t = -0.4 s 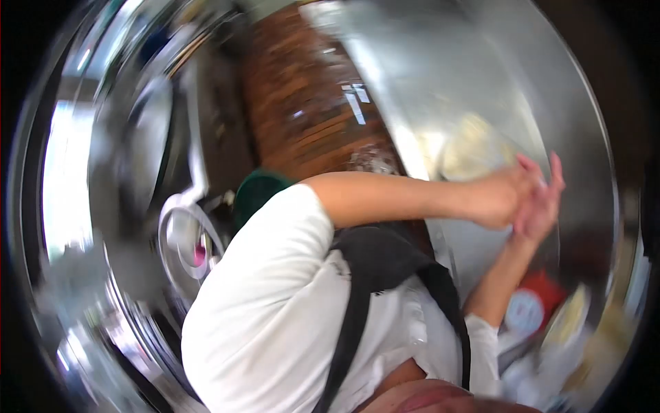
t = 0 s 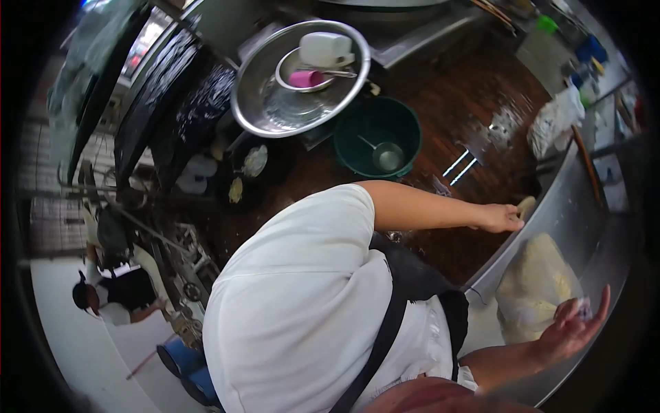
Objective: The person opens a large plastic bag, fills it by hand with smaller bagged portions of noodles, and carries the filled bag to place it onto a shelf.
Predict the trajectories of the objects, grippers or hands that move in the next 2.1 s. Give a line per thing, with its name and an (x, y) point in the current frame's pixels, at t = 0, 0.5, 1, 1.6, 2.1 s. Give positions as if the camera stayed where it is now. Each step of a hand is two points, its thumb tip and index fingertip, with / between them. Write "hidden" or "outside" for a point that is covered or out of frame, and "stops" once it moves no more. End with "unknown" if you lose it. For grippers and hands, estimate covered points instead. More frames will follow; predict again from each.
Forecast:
clear plastic bag of noodles: (536, 287) (308, 128) (156, 121) (147, 98) (137, 83)
left hand: (522, 226)/(513, 208) (216, 148)/(248, 130) (170, 141)/(171, 136) (161, 124)/(173, 122) (197, 134)/(204, 131)
right hand: (580, 325)/(601, 290) (198, 93)/(216, 61) (113, 121)/(112, 117) (149, 94)/(144, 87) (187, 138)/(186, 136)

